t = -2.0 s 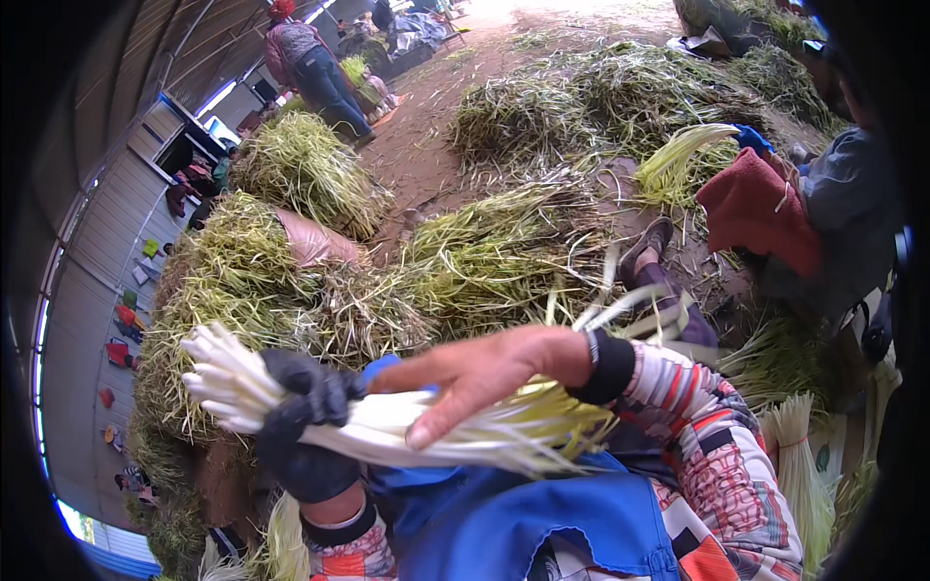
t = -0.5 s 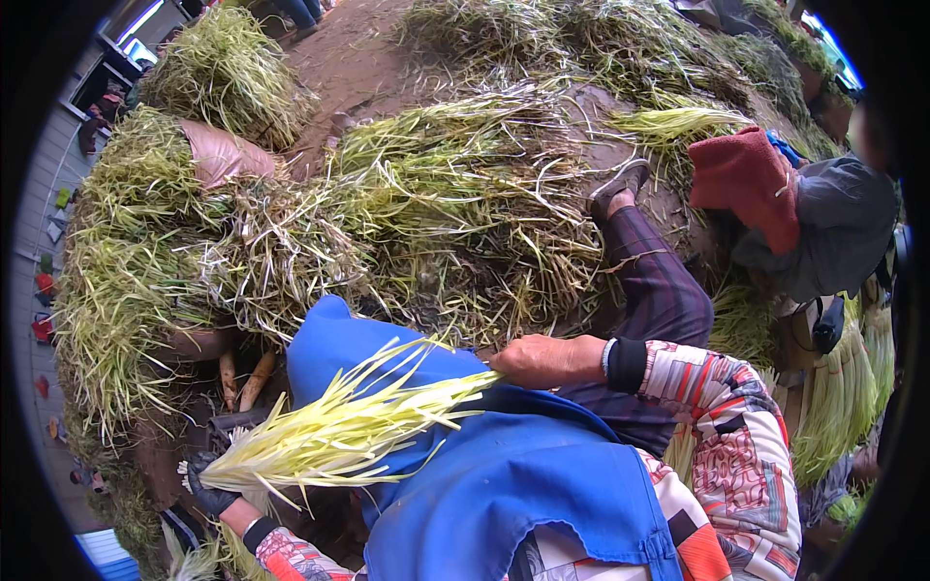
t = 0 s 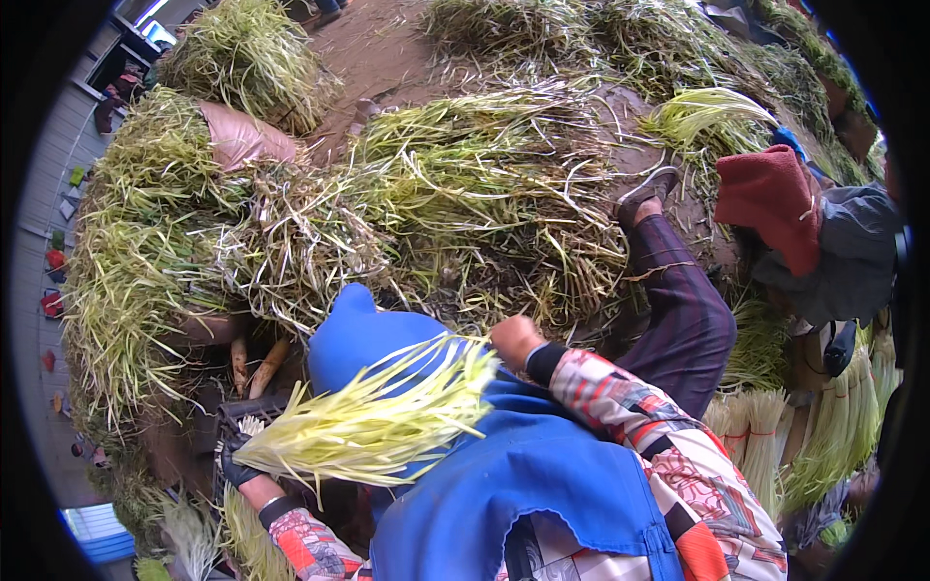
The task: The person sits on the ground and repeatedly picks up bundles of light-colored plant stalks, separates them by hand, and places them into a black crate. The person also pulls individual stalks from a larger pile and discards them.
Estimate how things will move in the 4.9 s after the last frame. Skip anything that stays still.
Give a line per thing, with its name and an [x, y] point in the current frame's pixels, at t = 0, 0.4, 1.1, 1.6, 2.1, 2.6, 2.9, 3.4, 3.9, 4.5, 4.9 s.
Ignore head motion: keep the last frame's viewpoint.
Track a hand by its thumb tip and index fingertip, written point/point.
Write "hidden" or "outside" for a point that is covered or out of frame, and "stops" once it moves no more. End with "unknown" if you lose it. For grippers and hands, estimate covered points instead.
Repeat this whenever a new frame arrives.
left hand: [218, 446]/[224, 445] [232, 466]/[240, 472] [229, 469]/[238, 477] [230, 469]/[238, 474] [235, 474]/[242, 478] [235, 477]/[240, 478] [240, 476]/[242, 474] [243, 482]/[243, 473] [249, 482]/[249, 474] stops
right hand: [509, 340]/[516, 343] [571, 298]/[565, 264] [469, 280]/[466, 274] [429, 384]/[434, 365] [519, 273]/[536, 284] [496, 318]/[493, 313] [465, 385]/[449, 377] [440, 345]/[445, 342] [487, 372]/[477, 372] [445, 396]/[434, 388] [456, 391]/[448, 381]

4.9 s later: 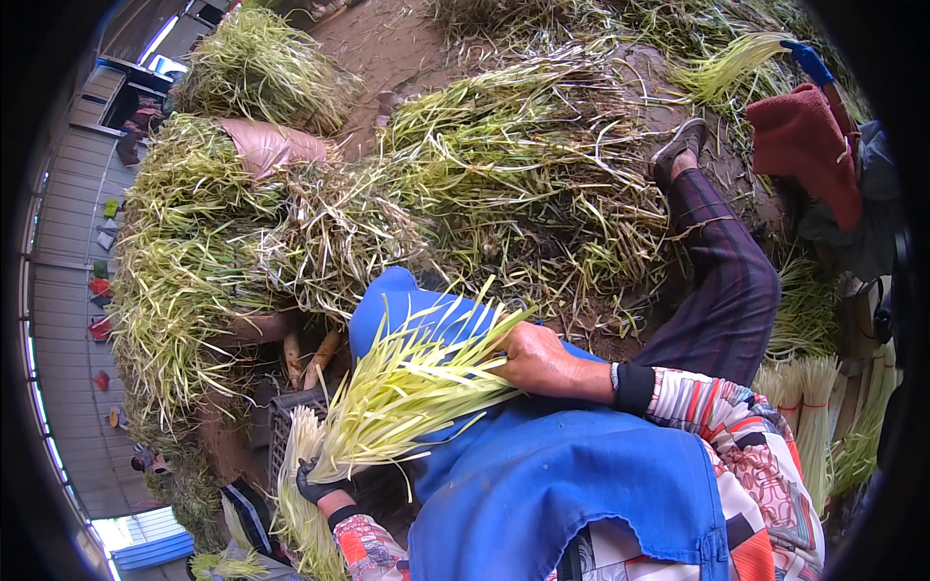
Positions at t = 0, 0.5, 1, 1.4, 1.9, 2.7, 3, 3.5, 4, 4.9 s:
bundle of trimmed pale yellow stalks: [400, 395] [400, 392] [395, 396] [398, 394] [387, 389] [345, 437] [352, 476] [350, 514] [327, 532] [324, 532]
left hand: [304, 466]/[307, 463] [305, 467]/[305, 460] [304, 469]/[305, 455] [297, 476]/[301, 464] [303, 482]/[307, 473] [187, 505]/[183, 494] [182, 553]/[176, 548] outside outside outside
right hand: [495, 366]/[488, 357] [583, 304]/[578, 297] [505, 355]/[507, 350] [599, 289]/[604, 283] [511, 338]/[507, 329] [575, 281]/[575, 278] [537, 313]/[537, 307] [483, 357]/[481, 350] [433, 442]/[432, 427] [430, 467]/[429, 458]

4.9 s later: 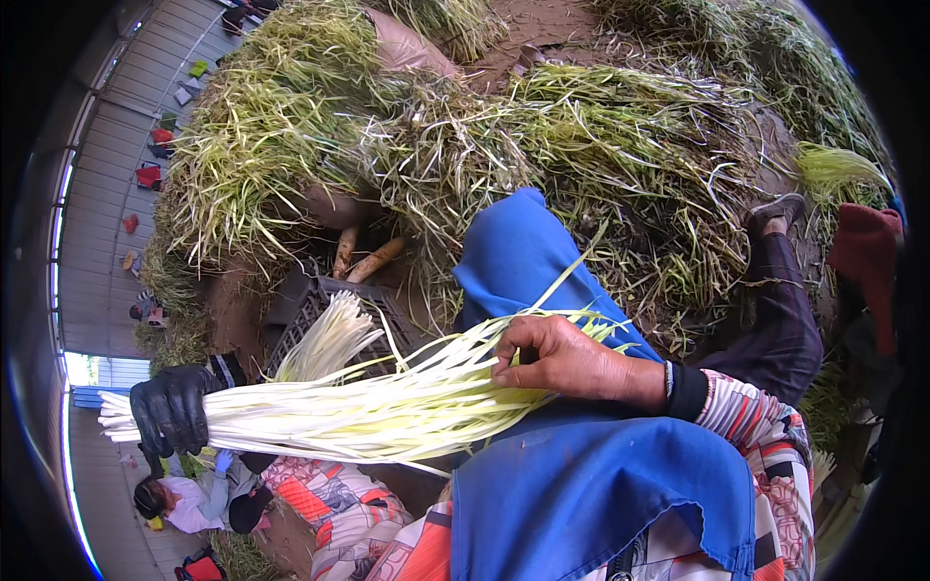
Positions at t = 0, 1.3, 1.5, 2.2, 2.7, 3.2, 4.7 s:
bundle of trimmed pale yellow stalks: [356, 414] [347, 442] [350, 456] [308, 461] [140, 448] [267, 398] [254, 403]
left hand: [163, 513]/[172, 525] [163, 541]/[181, 551] [156, 551]/[179, 564] [119, 545]/[129, 537] [51, 417]/[52, 397] [257, 361]/[245, 351] [279, 340]/[265, 326]
right hand: [498, 381]/[499, 373] [547, 419]/[547, 413] [606, 324]/[606, 318] [538, 261]/[549, 256] [644, 271]/[650, 272] [615, 270]/[613, 265] [371, 181]/[382, 183]

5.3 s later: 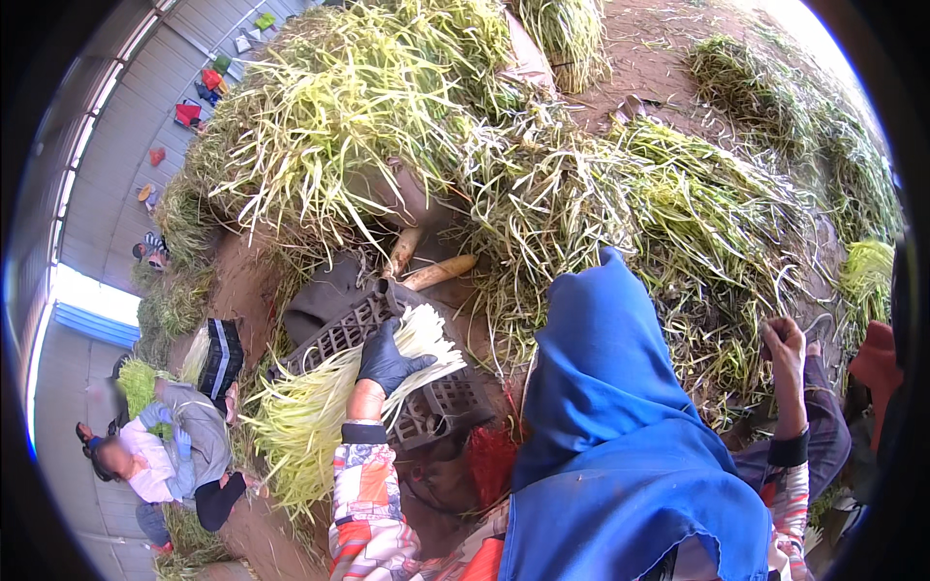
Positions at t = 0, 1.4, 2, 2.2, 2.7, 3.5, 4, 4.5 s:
bundle of trimmed pale yellow stalks: [331, 399] [478, 382] stops
single pale stalk: hidden hidden [691, 296] [707, 291] [675, 290] [735, 301] [840, 289] [713, 337]
left hand: [432, 359]/[400, 320] [664, 316]/[655, 275] [679, 338]/[682, 342] [694, 341]/[699, 343] [665, 333]/[671, 336] [687, 335]/[686, 340] [632, 374]/[628, 360] [694, 383]/[692, 396]
right hand: [766, 325]/[768, 331] [752, 314]/[753, 308] [696, 413]/[694, 412] [722, 360]/[709, 361] [717, 352]/[707, 356] [720, 304]/[709, 311] [880, 246]/[871, 240] [716, 320]/[710, 320]

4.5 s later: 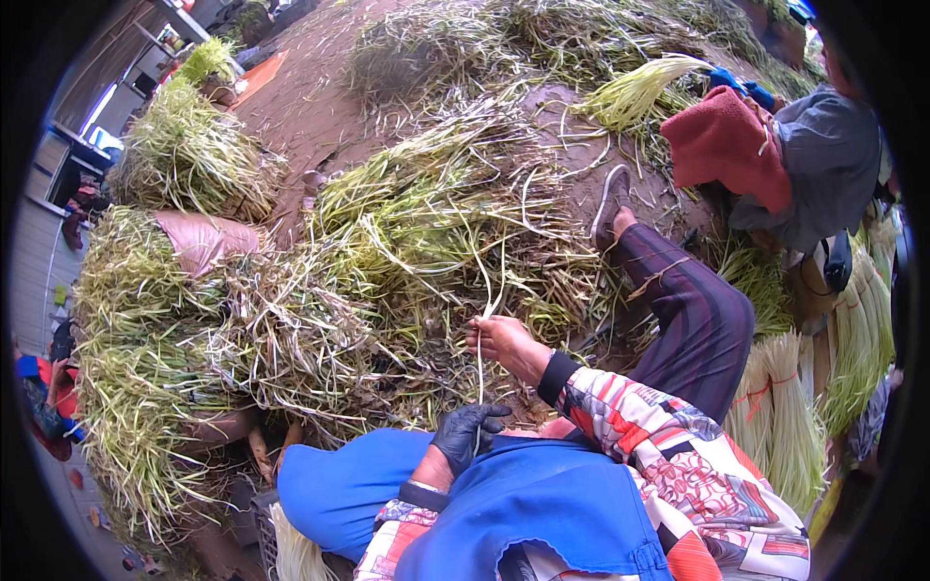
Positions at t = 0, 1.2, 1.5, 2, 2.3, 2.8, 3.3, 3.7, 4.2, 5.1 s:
single pale stalk: [481, 341] [246, 347] [331, 364] [368, 364] [366, 364] [369, 362] [350, 360] [358, 357] [358, 348] [323, 365]
single pale stalk: hidden [474, 252] [453, 222] [423, 350] [413, 347] [417, 335] [392, 331] [443, 290] [418, 188] [400, 377]
left hand: [485, 405]/[502, 408] [289, 413]/[306, 387] [401, 383]/[422, 369] [444, 369]/[448, 369] [440, 371]/[440, 373] [441, 370]/[443, 367] [423, 367]/[428, 361] [433, 375]/[439, 382] [423, 363]/[418, 352] [380, 362]/[392, 355]
right hand: [478, 318]/[474, 323] [523, 251]/[525, 247] [505, 256]/[505, 256] [488, 400]/[489, 391] [467, 378]/[486, 365] [458, 356]/[462, 355] [531, 305]/[526, 274] [444, 316]/[439, 325] [434, 235]/[429, 248] [475, 376]/[487, 390]

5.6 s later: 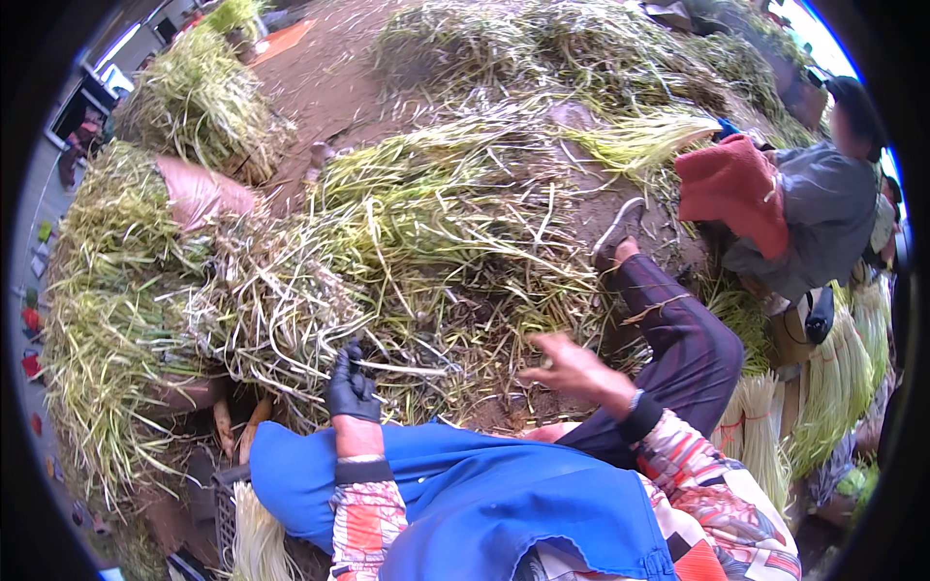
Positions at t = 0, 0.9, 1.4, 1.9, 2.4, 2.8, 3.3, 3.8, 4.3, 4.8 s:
single pale stalk: [298, 312] [267, 336] [146, 438] [176, 415] [176, 429] [166, 450] [201, 428] [281, 380] [330, 365] [347, 360]
single pale stalk: [363, 363] [278, 330] [153, 436] [190, 411] [186, 425] [173, 442] [206, 435] [288, 374] [336, 361] [354, 357]
clump of untrimmed green stalks: [443, 240] [443, 240] [443, 240] [463, 231] [484, 145] [473, 233] [467, 223] [491, 194] [475, 211] [475, 211]
single pale stalk: hidden hidden hidden hidden hidden hidden hidden hidden [492, 239] [457, 300]
left hand: [338, 352]/[350, 344] [308, 375]/[321, 366] [219, 470]/[226, 463] [217, 464]/[232, 457] [216, 472]/[232, 458] [208, 486]/[221, 469] [235, 412]/[247, 387] [321, 385]/[346, 369] [382, 381]/[406, 374] [412, 374]/[424, 370]
right hand: [533, 375]/[534, 337] [498, 296]/[510, 270] [543, 299]/[549, 263] [547, 281]/[551, 271] [581, 182]/[559, 180] [540, 287]/[541, 287] [531, 283]/[523, 266] [588, 254]/[594, 246] [506, 281]/[513, 275] [454, 370]/[463, 373]

